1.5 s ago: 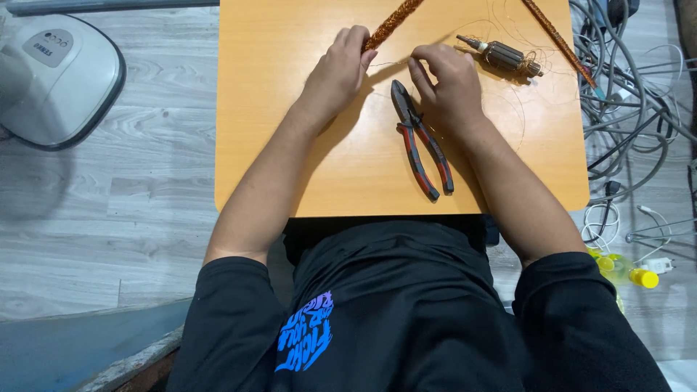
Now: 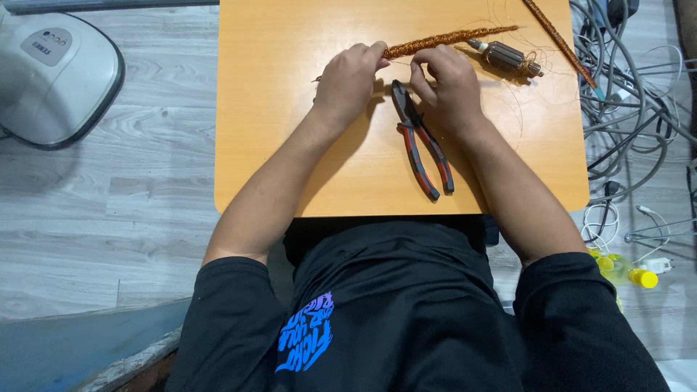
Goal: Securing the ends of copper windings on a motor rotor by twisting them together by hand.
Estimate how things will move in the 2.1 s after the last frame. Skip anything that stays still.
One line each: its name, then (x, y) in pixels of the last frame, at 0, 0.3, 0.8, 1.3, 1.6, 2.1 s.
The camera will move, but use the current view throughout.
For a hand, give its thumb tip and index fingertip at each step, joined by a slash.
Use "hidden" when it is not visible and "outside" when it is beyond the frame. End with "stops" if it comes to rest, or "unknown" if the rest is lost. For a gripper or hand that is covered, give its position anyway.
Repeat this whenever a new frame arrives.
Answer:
stick wrapped in copper wire: (416, 47) (414, 52) (399, 40) (389, 25) (367, 28) (383, 28)
left hand: (381, 74)/(384, 55) (389, 63)/(380, 65) (378, 75)/(385, 56) (384, 44)/(385, 57) (372, 44)/(360, 41) (372, 43)/(362, 46)

